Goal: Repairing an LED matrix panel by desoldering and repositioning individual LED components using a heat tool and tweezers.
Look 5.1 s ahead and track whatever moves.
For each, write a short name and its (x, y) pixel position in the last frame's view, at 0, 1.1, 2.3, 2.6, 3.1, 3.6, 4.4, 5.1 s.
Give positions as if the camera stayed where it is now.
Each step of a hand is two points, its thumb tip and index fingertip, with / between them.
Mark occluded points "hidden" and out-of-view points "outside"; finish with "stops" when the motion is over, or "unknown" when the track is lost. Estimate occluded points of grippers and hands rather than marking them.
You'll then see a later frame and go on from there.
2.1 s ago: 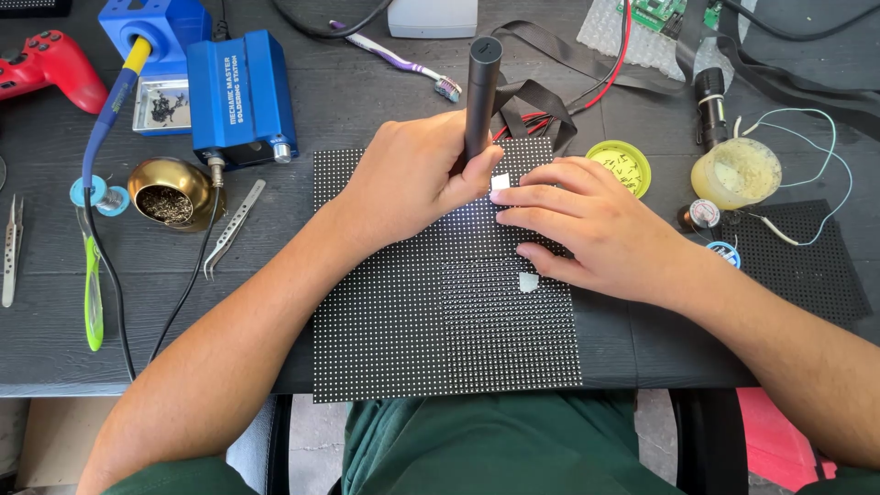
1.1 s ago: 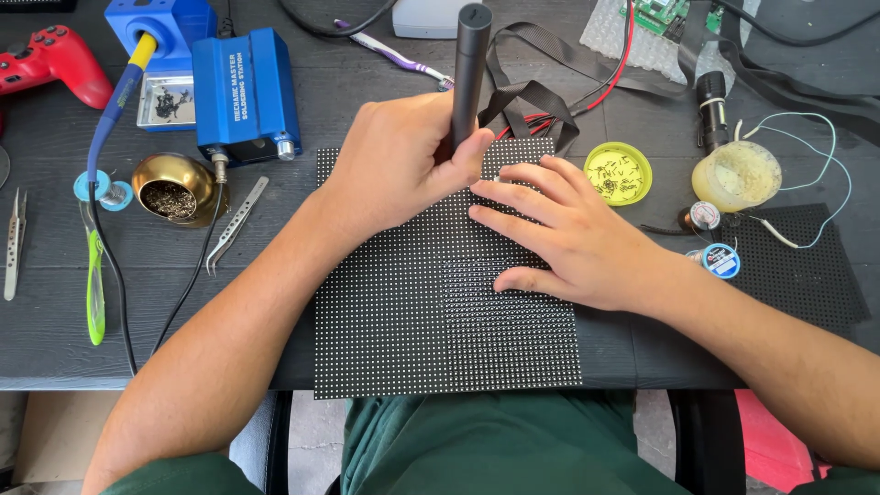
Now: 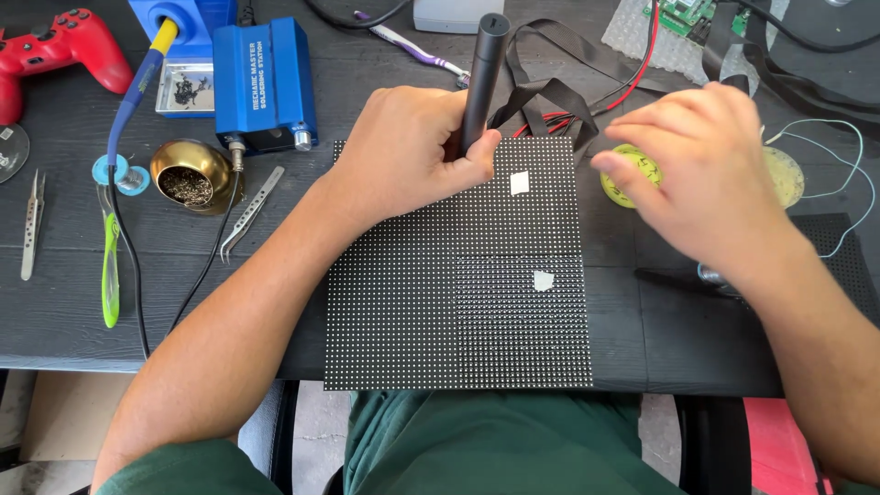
dark gray pen-shaped electric screwdriver: (478, 96) (475, 100) (476, 99) (476, 98) (479, 102) (477, 102) (474, 97) (453, 76)
left hand: (486, 139)/(448, 148) (481, 149)/(453, 171) (484, 144)/(450, 162) (483, 145)/(452, 160) (483, 146)/(445, 159) (483, 147)/(447, 159) (490, 138)/(444, 155) (474, 116)/(428, 137)
right hand: (599, 159)/(609, 145) (588, 189)/(588, 183) (550, 236)/(529, 213) (549, 233)/(527, 196) (548, 235)/(525, 196) (546, 239)/(524, 198) (515, 298)/(486, 210) (479, 305)/(448, 202)

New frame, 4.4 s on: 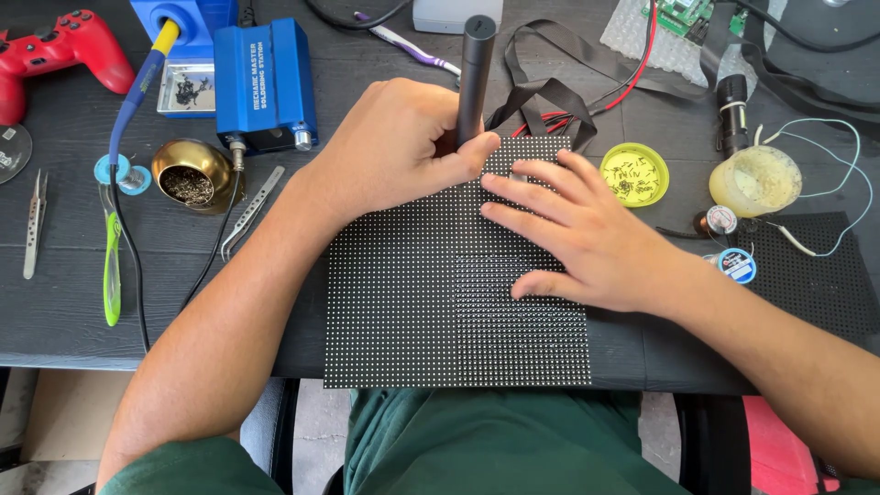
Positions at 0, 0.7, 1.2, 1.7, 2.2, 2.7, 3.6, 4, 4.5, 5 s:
dark gray pen-shaped electric screwdriver: (472, 96) (451, 75) (450, 71) (447, 71) (453, 74) (453, 74) (456, 77) (456, 78) (456, 79) (462, 83)
left hand: (488, 137)/(442, 154) (472, 115)/(426, 136) (472, 109)/(428, 131) (470, 105)/(439, 137) (477, 108)/(435, 130) (477, 107)/(435, 132) (481, 114)/(431, 133) (479, 113)/(431, 133) (480, 114)/(433, 135) (483, 117)/(441, 136)
right hand: (513, 295)/(485, 209) (477, 302)/(447, 200) (480, 282)/(460, 180) (481, 269)/(468, 169) (484, 256)/(474, 164) (489, 225)/(480, 155) (511, 205)/(491, 183) (524, 201)/(522, 199) (504, 203)/(522, 201) (563, 166)/(574, 167)

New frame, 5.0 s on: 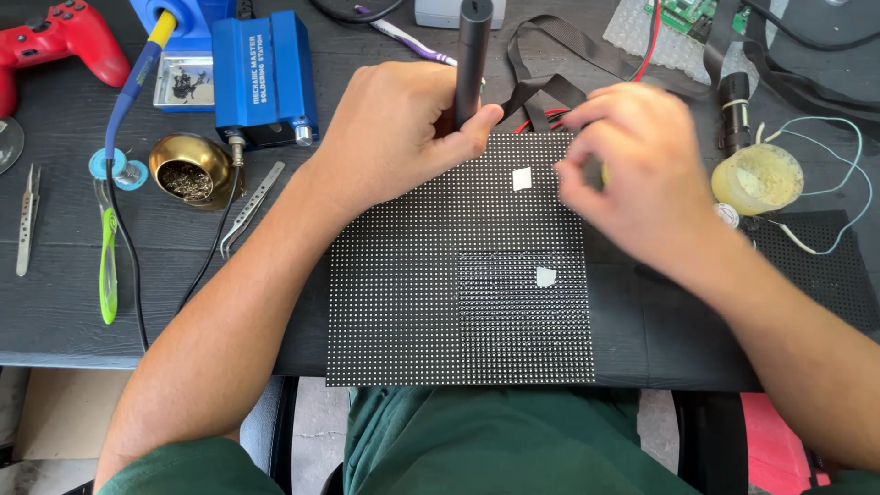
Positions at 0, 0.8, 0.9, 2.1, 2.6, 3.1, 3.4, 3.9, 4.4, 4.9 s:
right hand: (567, 162)/(579, 163) (602, 157)/(630, 165) (596, 159)/(621, 167) (529, 233)/(534, 214) stops

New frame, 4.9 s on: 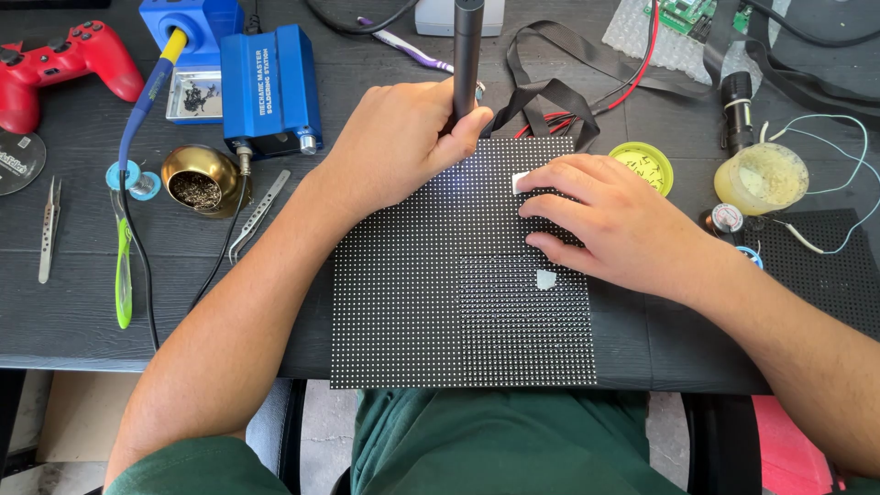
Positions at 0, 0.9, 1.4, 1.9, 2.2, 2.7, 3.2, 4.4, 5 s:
dark gray pen-shaped electric screwdriver: (465, 76) (473, 87) (475, 152) (476, 155) (475, 155) (469, 151) (467, 159) (468, 163) (466, 156)
yellow-green round lid holding tiny screws: (641, 169) (641, 169) (641, 169) (641, 169) (641, 169) (637, 174) (638, 166) (546, 218) (533, 232)
left hand: (484, 114)/(451, 136) (469, 114)/(446, 122) (459, 164)/(447, 167) (465, 167)/(447, 161) (457, 166)/(450, 156) (444, 164)/(445, 165) (440, 170)/(439, 169) (442, 175)/(448, 165) (456, 169)/(446, 165)
right hand: (529, 237)/(529, 213) (530, 238)/(530, 215) (530, 238)/(530, 216) (537, 227)/(535, 208) (579, 176)/(597, 178) (606, 209)/(630, 147) (615, 194)/(637, 136) (524, 259)/(546, 144) (512, 277)/(534, 155)

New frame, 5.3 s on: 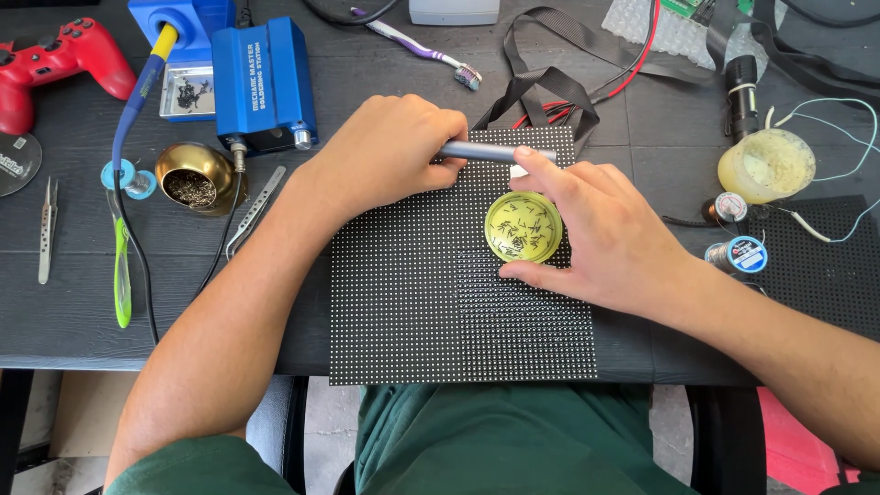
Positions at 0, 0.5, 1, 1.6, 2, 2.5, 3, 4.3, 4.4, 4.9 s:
dark gray pen-shaped electric screwdriver: (465, 150) (501, 169) (491, 119) (445, 62) (481, 60) (481, 58) (513, 56) (497, 59) stops
yellow-green round lid holding tiny screws: (523, 228) (517, 231) (515, 240) (506, 277) stops
left hand: (447, 166)/(441, 158) (505, 192)/(481, 191) (505, 136)/(482, 149) (476, 81)/(474, 84) (504, 99)/(515, 60) (503, 98)/(511, 50) (518, 110)/(523, 103) (506, 100)/(507, 114) stops
right hand: (506, 276)/(523, 157) (502, 278)/(518, 167) (502, 287)/(510, 177) (501, 335)/(481, 241) (540, 204)/(535, 171) (544, 209)/(537, 178) stops

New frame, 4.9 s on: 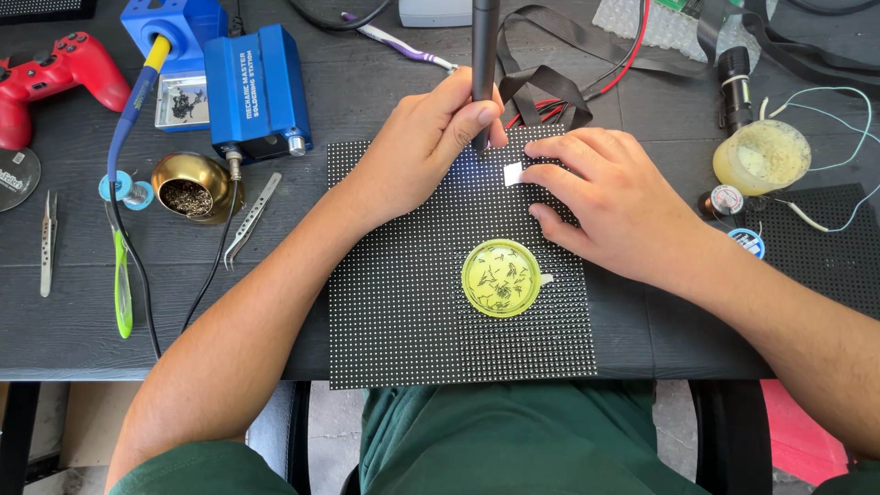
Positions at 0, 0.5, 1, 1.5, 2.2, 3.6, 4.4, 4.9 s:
dark gray pen-shaped electric screwdriver: (484, 62) (486, 61) (483, 62) (482, 62) (473, 59) (500, 221) (527, 35) (515, 53)
left hand: (491, 105)/(493, 121) (493, 108)/(495, 125) (493, 110)/(495, 125) (492, 109)/(494, 123) (488, 102)/(488, 102) (490, 245)/(504, 254) (561, 71)/(559, 65) (539, 82)/(544, 70)
right hand: (535, 210)/(524, 179) (533, 209)/(525, 179) (533, 209)/(525, 179) (534, 210)/(526, 179) (534, 209)/(525, 179) (530, 209)/(531, 179) (546, 204)/(534, 179) (552, 196)/(553, 169)

